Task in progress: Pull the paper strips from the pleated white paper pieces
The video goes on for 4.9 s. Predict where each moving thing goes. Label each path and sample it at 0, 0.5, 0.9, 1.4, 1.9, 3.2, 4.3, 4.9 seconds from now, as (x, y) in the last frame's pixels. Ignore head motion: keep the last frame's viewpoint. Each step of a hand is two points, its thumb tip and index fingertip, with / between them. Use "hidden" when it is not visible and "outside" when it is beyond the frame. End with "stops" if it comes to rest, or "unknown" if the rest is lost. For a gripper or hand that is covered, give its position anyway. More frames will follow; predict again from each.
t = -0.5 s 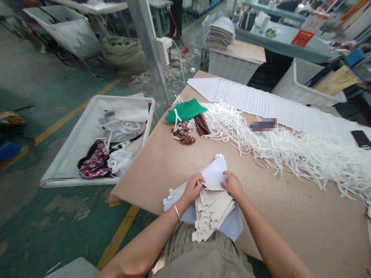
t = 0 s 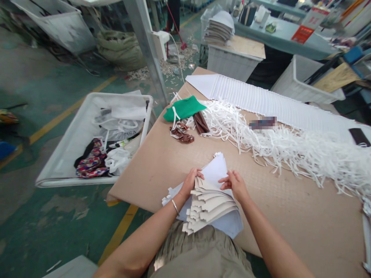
left hand: (199, 173)/(203, 177) (203, 182)/(204, 172) (202, 183)/(203, 181) (201, 175)/(204, 178) (203, 180)/(205, 180) stops
right hand: (225, 176)/(224, 173) (225, 179)/(225, 172) stops

